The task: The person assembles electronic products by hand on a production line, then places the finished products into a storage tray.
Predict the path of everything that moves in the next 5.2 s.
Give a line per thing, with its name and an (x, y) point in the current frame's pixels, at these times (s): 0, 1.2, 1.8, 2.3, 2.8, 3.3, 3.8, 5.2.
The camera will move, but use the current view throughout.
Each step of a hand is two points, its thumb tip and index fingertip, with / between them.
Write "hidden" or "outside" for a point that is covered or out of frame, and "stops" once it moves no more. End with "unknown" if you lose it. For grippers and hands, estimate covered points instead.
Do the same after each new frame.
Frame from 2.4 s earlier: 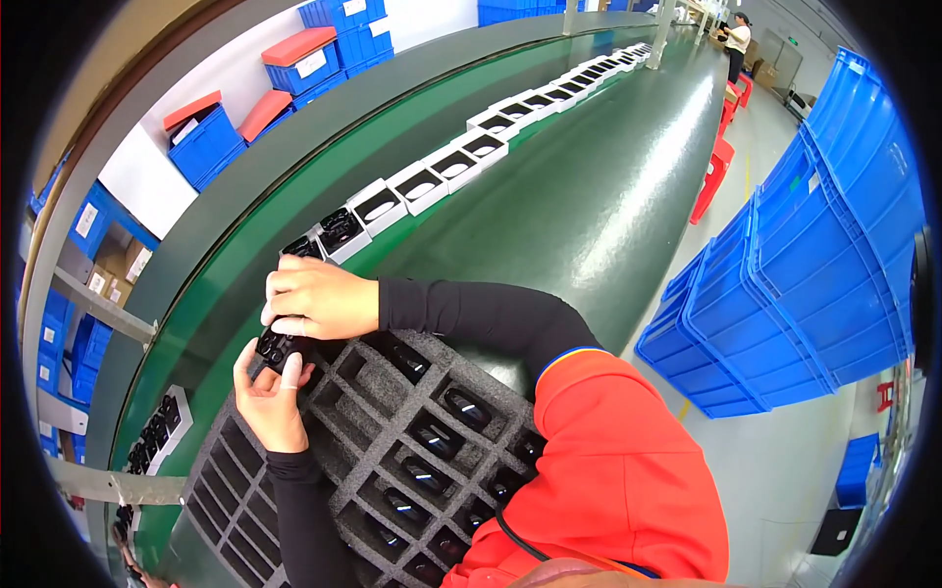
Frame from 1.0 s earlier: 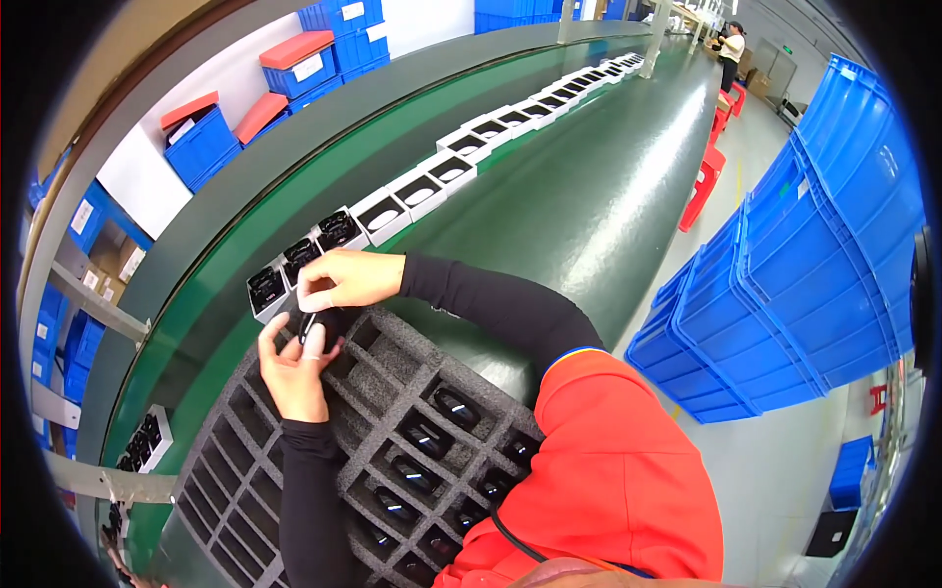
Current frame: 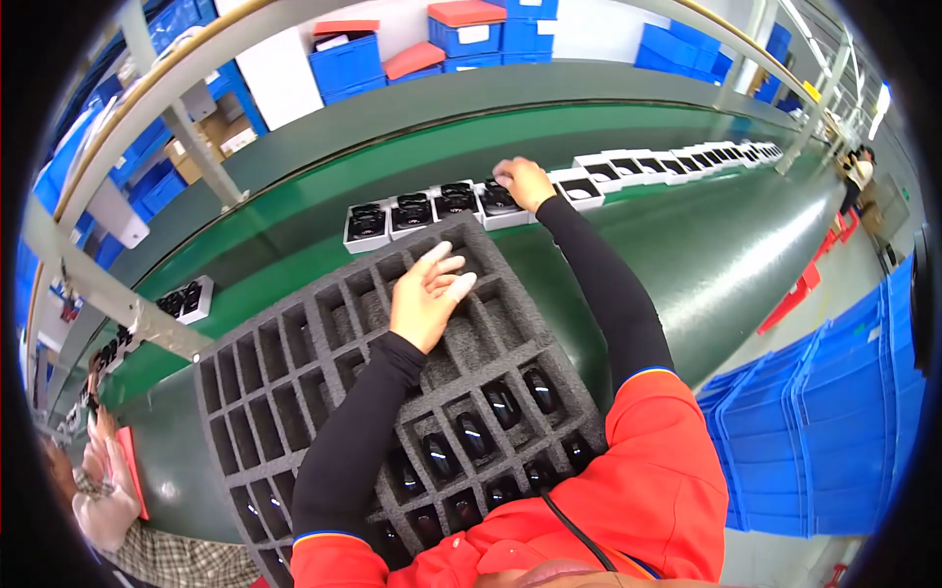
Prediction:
gray foam compartment tray: (386, 404) (329, 450) (444, 504) (386, 420) (402, 412) (393, 433) stops
black earbud case: (499, 197) hidden hidden (386, 240) stops
black earbud case: hidden hidden hidden hidden (239, 380) (246, 372) (262, 380) (293, 329)
left hand: (471, 282)/(451, 245) outside/(294, 569) (216, 529)/(222, 497) (227, 439)/(216, 417) (257, 373)/(245, 349) (293, 357)/(272, 309) (319, 361)/(293, 308) (315, 356)/(290, 304)
right hand: (501, 175)/(502, 173) (533, 146)/(490, 143) unknown

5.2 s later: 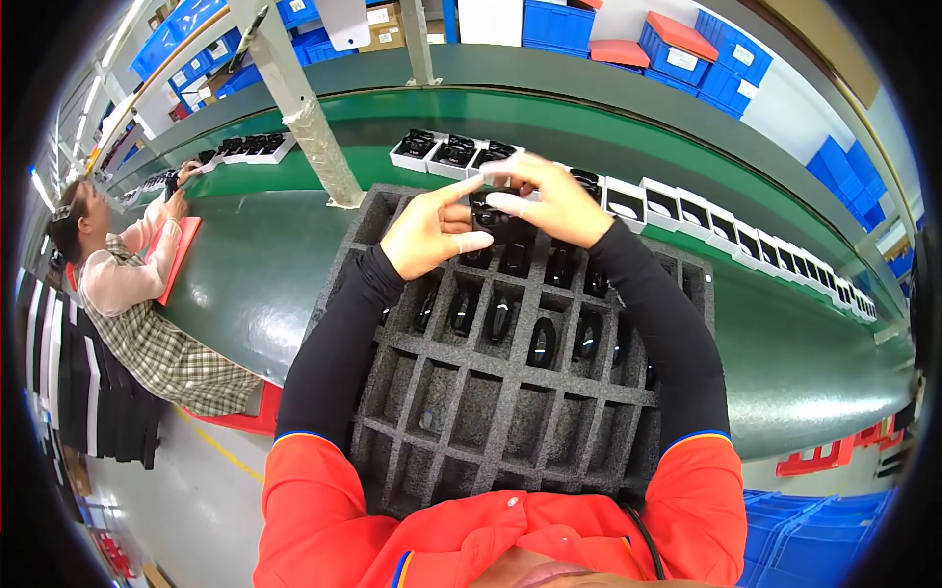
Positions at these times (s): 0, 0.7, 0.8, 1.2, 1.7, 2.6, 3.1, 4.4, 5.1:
black earbud case: (495, 215) (541, 177) stops
black earbud case: hidden (448, 223) (449, 204) (492, 206) (570, 167) (594, 177) stops
black earbud case: (475, 254) (475, 254) (475, 254) (475, 254) (471, 250) (501, 202) (563, 168) hidden (539, 164)
black earbud case: (514, 259) (514, 259) (514, 259) (514, 259) (514, 259) (514, 259) hidden (591, 194) (570, 172)
black earbud case: (559, 266) (559, 266) (559, 266) (559, 266) (559, 266) (559, 266) (559, 266) (559, 266) (591, 201)
left hand: (483, 241)/(481, 180) (439, 220)/(446, 201) (433, 195)/(444, 178) (484, 229)/(482, 177) (475, 254)/(482, 221) (501, 217)/(487, 172) (521, 256)/(513, 204) (576, 209)/(561, 164) (567, 204)/(575, 177)
right hand: (497, 200)/(486, 176) (604, 166)/(604, 154) (555, 162)/(552, 150) (501, 184)/(501, 180) (573, 153)/(572, 146) (501, 182)/(506, 177) (572, 158)/(569, 153) (581, 171)/(573, 164) (605, 158)/(603, 152)

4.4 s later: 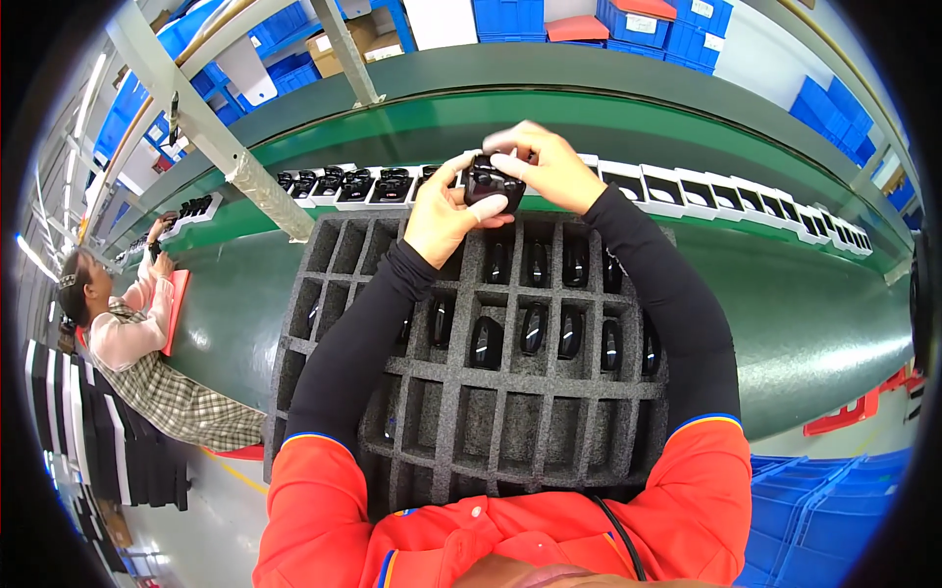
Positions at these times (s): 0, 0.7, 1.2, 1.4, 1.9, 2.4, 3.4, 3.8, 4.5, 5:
black earbud case: (493, 185) (446, 172) stops
black earbud case: (497, 262) (504, 191) (515, 193) (557, 152) (469, 176) stops
black earbud case: (537, 262) (537, 262) (537, 262) (537, 262) (531, 218) (509, 182) (546, 176) stops
black earbud case: (575, 260) (575, 260) (575, 260) (575, 260) (575, 260) (575, 260) (520, 173) (537, 179) (583, 163) (577, 170)
black earbud case: (611, 268) (611, 268) (611, 268) (611, 268) (611, 268) (611, 268) (611, 268) (611, 268) (611, 268) (589, 195)
left hand: (498, 201)/(480, 158) (488, 199)/(496, 169) (499, 209)/(485, 154) (518, 247)/(523, 210) (533, 225)/(532, 201) (508, 193)/(494, 155) (518, 166)/(519, 155) (534, 193)/(521, 155) (599, 258)/(596, 226) (570, 184)/(576, 181)
right hand: (500, 160)/(492, 155) (536, 139)/(534, 134) (510, 164)/(501, 157) (556, 140)/(554, 136) (548, 137)/(543, 129) (519, 157)/(511, 148) (529, 148)/(527, 151) (532, 156)/(536, 157) (585, 144)/(586, 142) (565, 117)/(552, 120)

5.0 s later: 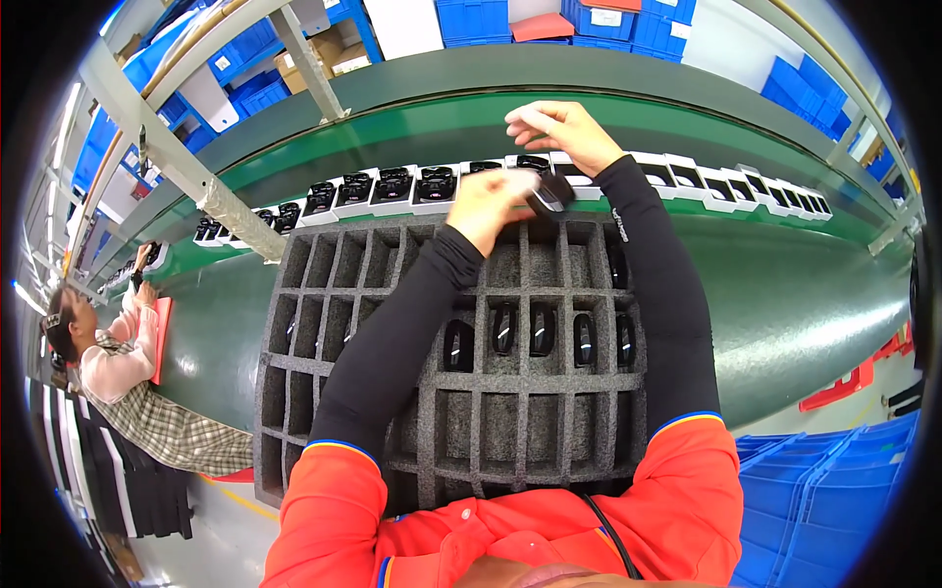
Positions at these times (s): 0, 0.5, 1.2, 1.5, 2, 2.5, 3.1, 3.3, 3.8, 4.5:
black earbud case: (549, 193) (510, 168) (557, 170) (301, 228) stops
black earbud case: (618, 265) (618, 265) (625, 261) (628, 259) (570, 147) (497, 152) (472, 149) (474, 156) (475, 166) (340, 215)
left hand: (531, 183)/(537, 180) (509, 174)/(494, 153) (618, 289)/(616, 264) (622, 276)/(620, 251) (532, 150)/(535, 135) (521, 156)/(501, 119) (495, 144)/(483, 127) (483, 150)/(474, 155) (241, 290)/(230, 292) (281, 350)/(286, 314)
right hand: (523, 118)/(511, 122) (506, 142)/(510, 138) (549, 153)/(546, 147) (567, 108)/(560, 105) (543, 111)/(534, 116) (534, 121)/(523, 121) (521, 119)/(515, 114) (516, 123)/(513, 118) (511, 131)/(511, 125) (499, 134)/(500, 124)

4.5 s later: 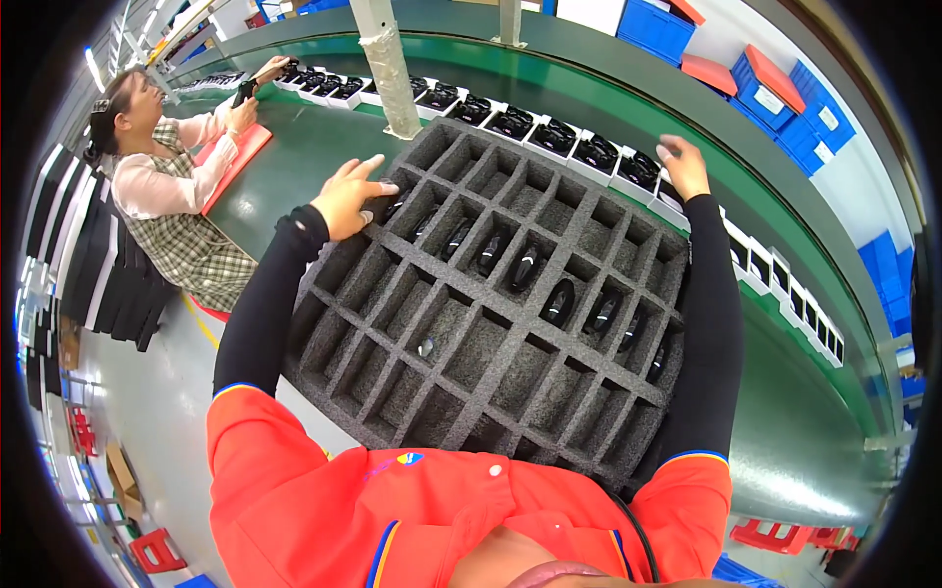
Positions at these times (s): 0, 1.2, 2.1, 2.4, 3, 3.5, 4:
black earbud case: (390, 206) (499, 187) (538, 130) (553, 108) stops
black earbud case: (422, 228) hidden (424, 220) (445, 182) (495, 171) (630, 154) hidden
black earbud case: (456, 238) (456, 238) (456, 238) (456, 238) (456, 238) (446, 234) (490, 181)
left hand: (365, 216)/(390, 185) (454, 208)/(460, 160) (410, 241)/(431, 209) (430, 200)/(447, 168) (481, 201)/(479, 149) (438, 252)/(457, 222) (481, 192)/(481, 148)
right hand: (660, 147)/(663, 139) (515, 163)/(509, 153) (600, 127)/(599, 120) (503, 169)/(499, 155) (502, 173)/(494, 158) (637, 142)/(637, 131) (549, 130)/(544, 118)

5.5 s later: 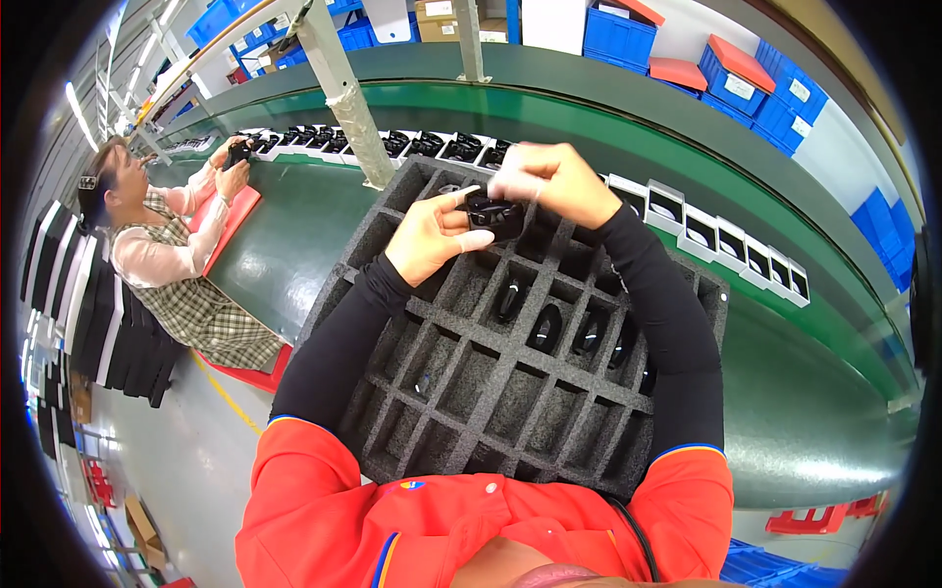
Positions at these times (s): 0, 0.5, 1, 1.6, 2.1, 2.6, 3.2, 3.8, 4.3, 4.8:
black earbud case: (495, 218) (611, 186) (593, 181) (542, 169) stops
black earbud case: (509, 300) (513, 295) (522, 225) (551, 172) (583, 171) stops
black earbud case: (545, 328) (545, 328) (545, 328) (545, 328) (572, 264) (517, 203) (598, 176) (619, 195) stops
black earbud case: (589, 331) (589, 331) (589, 331) (589, 331) (589, 331) (589, 331) (589, 326) (615, 252) (593, 222) (628, 193)
left hand: (485, 238)/(484, 188) (496, 318)/(510, 272) (502, 218)/(508, 190) (530, 283)/(534, 237) (555, 285)/(585, 241) (520, 225)/(508, 176) (582, 339)/(590, 302) (600, 254)/(619, 229) (589, 242)/(582, 196) (615, 374)/(621, 339)
right hand: (499, 200)/(498, 196) (613, 167)/(614, 166) (546, 153)/(541, 145) (564, 155)/(558, 154) (625, 160)/(625, 156) (513, 195)/(507, 180) (603, 159)/(601, 159) (626, 154)/(623, 148) (609, 187)/(597, 176) (638, 181)/(638, 174)

